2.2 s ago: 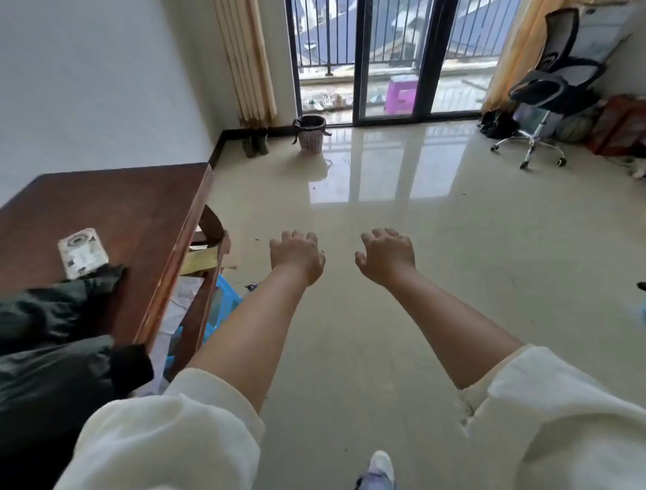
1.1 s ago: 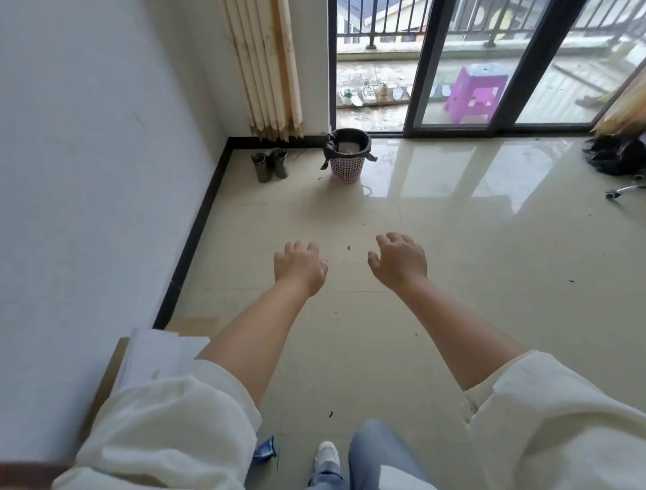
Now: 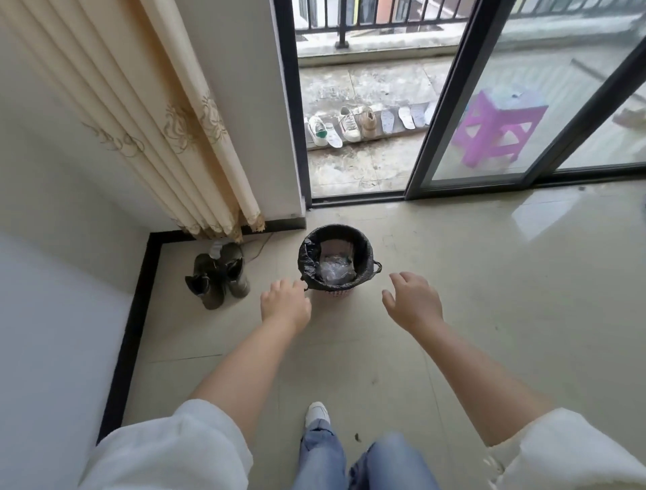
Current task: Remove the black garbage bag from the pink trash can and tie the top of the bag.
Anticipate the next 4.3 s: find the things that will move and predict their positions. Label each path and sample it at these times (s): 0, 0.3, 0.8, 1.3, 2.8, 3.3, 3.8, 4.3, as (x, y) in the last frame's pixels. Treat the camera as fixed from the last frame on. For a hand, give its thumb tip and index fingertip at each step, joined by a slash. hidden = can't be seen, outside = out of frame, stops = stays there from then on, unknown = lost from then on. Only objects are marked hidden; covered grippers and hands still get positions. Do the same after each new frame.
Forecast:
left hand: (305, 294)/(296, 282) (317, 268)/(309, 262) (329, 290)/(322, 289) (328, 283)/(325, 283) (298, 248)/(295, 253) (330, 249)/(325, 236) (305, 230)/(308, 237) (309, 258)/(309, 256)
right hand: (388, 288)/(394, 276) (377, 268)/(379, 262) (352, 301)/(352, 289) (347, 284)/(347, 284) (377, 252)/(378, 257) (349, 249)/(356, 255) (359, 225)/(361, 228) (381, 221)/(379, 229)

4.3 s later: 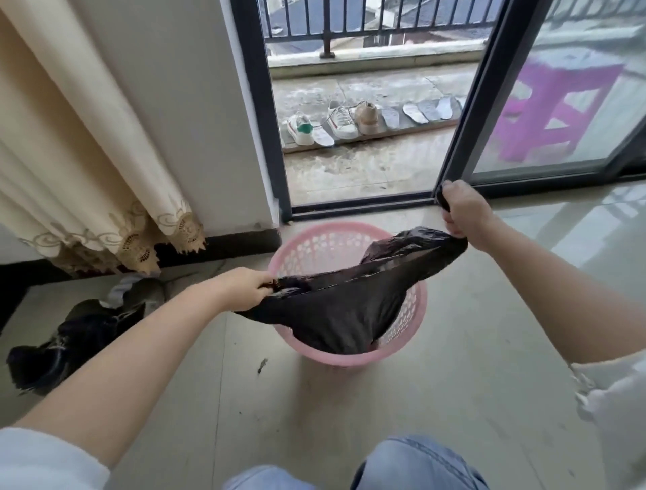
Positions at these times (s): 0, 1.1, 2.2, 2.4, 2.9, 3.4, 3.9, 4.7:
black garbage bag: (348, 295) (335, 297) (587, 261) (583, 379) (522, 455) (522, 457) (522, 465) (539, 458)
left hand: (274, 285)/(277, 282) (294, 257)/(279, 235) (620, 105)/(639, 109) (573, 245)/(587, 257) (511, 341)/(530, 355) (499, 375)/(500, 374) (538, 360)/(536, 394) (512, 353)/(526, 353)
right hand: (443, 183)/(444, 198) (345, 252)/(341, 250) outside outside (601, 381)/(584, 382) (569, 388)/(577, 397) (535, 417)/(526, 423) (575, 424)/(558, 407)

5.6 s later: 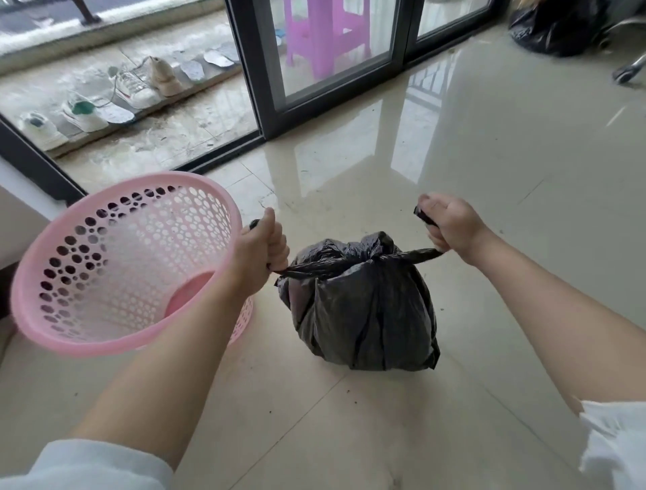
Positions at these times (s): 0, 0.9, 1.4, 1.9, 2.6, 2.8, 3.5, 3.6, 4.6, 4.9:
black garbage bag: (363, 308) (368, 317) (367, 315) (368, 313) (371, 338) (372, 333) (385, 333) (396, 340) (392, 346) (388, 346)
left hand: (273, 204)/(262, 242) (306, 255)/(312, 262) (377, 262)/(367, 270) (378, 269)/(346, 277) (348, 264)/(338, 294) (351, 268)/(366, 278) (371, 319)/(366, 306) (367, 313)/(364, 303) (366, 287)/(380, 279) (362, 295)/(356, 288)
right hand: (414, 193)/(422, 222) (407, 304)/(422, 296) (436, 267)/(430, 270) (426, 224)/(425, 222) (414, 235)/(419, 250) (394, 260)/(415, 262) (405, 310)/(367, 285) (400, 306)/(382, 303) (402, 320)/(416, 315) (397, 291)/(396, 304)

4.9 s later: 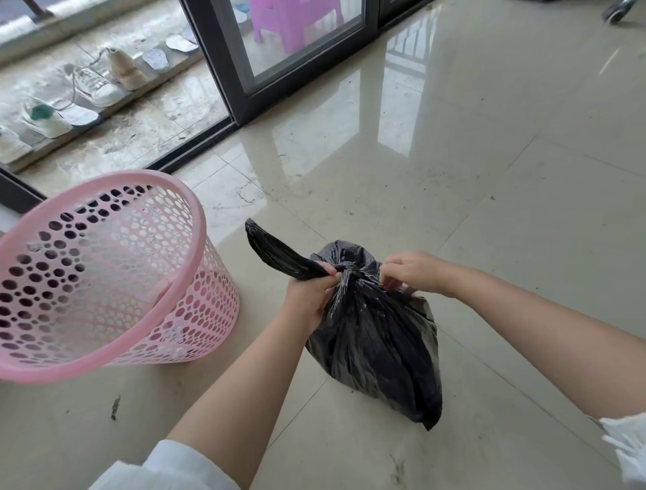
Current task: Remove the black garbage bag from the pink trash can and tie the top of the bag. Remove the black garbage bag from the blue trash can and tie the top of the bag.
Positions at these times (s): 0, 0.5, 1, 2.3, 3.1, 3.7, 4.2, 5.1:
black garbage bag: (376, 333) (381, 338) (375, 332) hidden hidden hidden outside outside
left hand: (345, 282)/(336, 276) (327, 256)/(340, 261) (297, 271)/(306, 290) unknown
right hand: (381, 274)/(381, 289) (372, 266)/(354, 264) (399, 284)/(388, 285) unknown

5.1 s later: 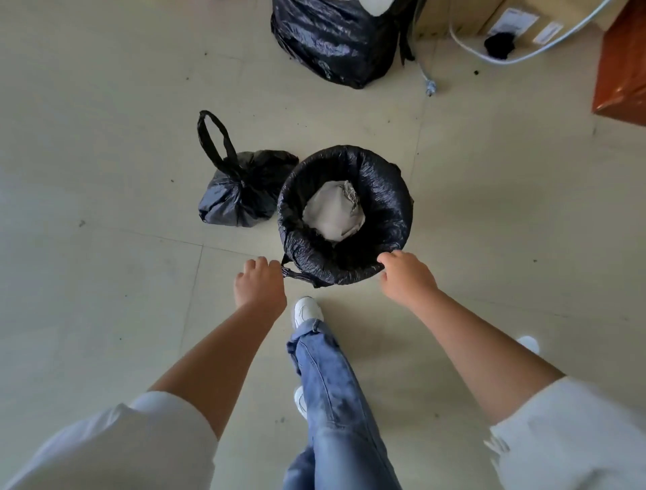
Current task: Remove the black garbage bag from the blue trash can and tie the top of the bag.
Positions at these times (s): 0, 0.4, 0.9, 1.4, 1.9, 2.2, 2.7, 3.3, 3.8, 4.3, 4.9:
black garbage bag: (345, 214) (345, 214) (340, 217) (339, 219) (338, 213) (336, 214) (334, 205) (334, 202) (338, 204) (351, 217) (351, 225)
left hand: (271, 284)/(270, 267) (326, 304)/(315, 282) (346, 274)/(335, 271) (345, 282)/(337, 258) (355, 273)/(341, 264) (324, 249)/(326, 257) (276, 248)/(263, 241) (263, 233)/(257, 229) (266, 230)/(252, 207) (297, 208)/(291, 209) (312, 235)/(312, 242)
right hand: (386, 268)/(383, 260) (387, 314)/(385, 294) (359, 269)/(357, 265) (362, 256)/(362, 244) (371, 225)/(375, 231) (368, 250)/(366, 215) (417, 173)/(406, 166) (426, 151)/(427, 130) (435, 118)/(445, 76) (431, 160)/(435, 185) (391, 189)/(392, 184)

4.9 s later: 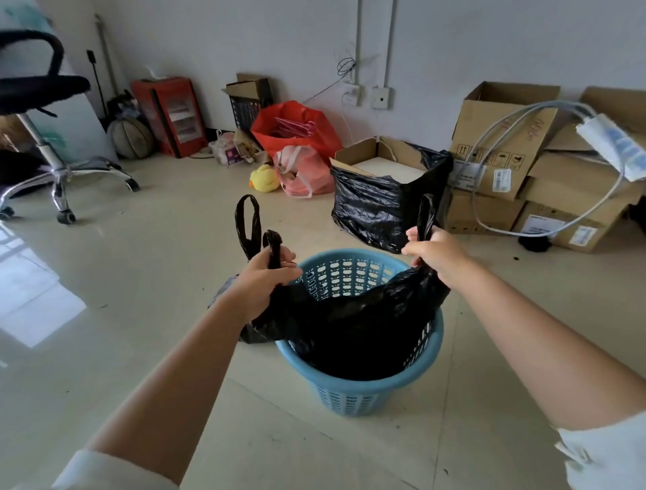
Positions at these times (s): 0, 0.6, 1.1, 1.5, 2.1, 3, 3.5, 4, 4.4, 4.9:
black garbage bag: (358, 323) (350, 327) (373, 257) (527, 200) (530, 458) (520, 482) outside (528, 486) (539, 484) outside
left hand: (296, 276)/(289, 266) (302, 285)/(281, 272) (317, 130)/(328, 136) (561, 86)/(583, 41) (520, 347)/(539, 354) (478, 406)/(490, 403) (509, 369)/(504, 406) (524, 414)/(522, 393) (499, 368)/(519, 364) (519, 360)/(545, 376)
right hand: (400, 249)/(401, 242) (398, 282)/(396, 280) (451, 119)/(446, 117) outside (639, 416)/(630, 401) (580, 412)/(553, 414) (549, 442)/(555, 461) (563, 437)/(560, 433) (556, 420)/(551, 413) (582, 392)/(593, 384)

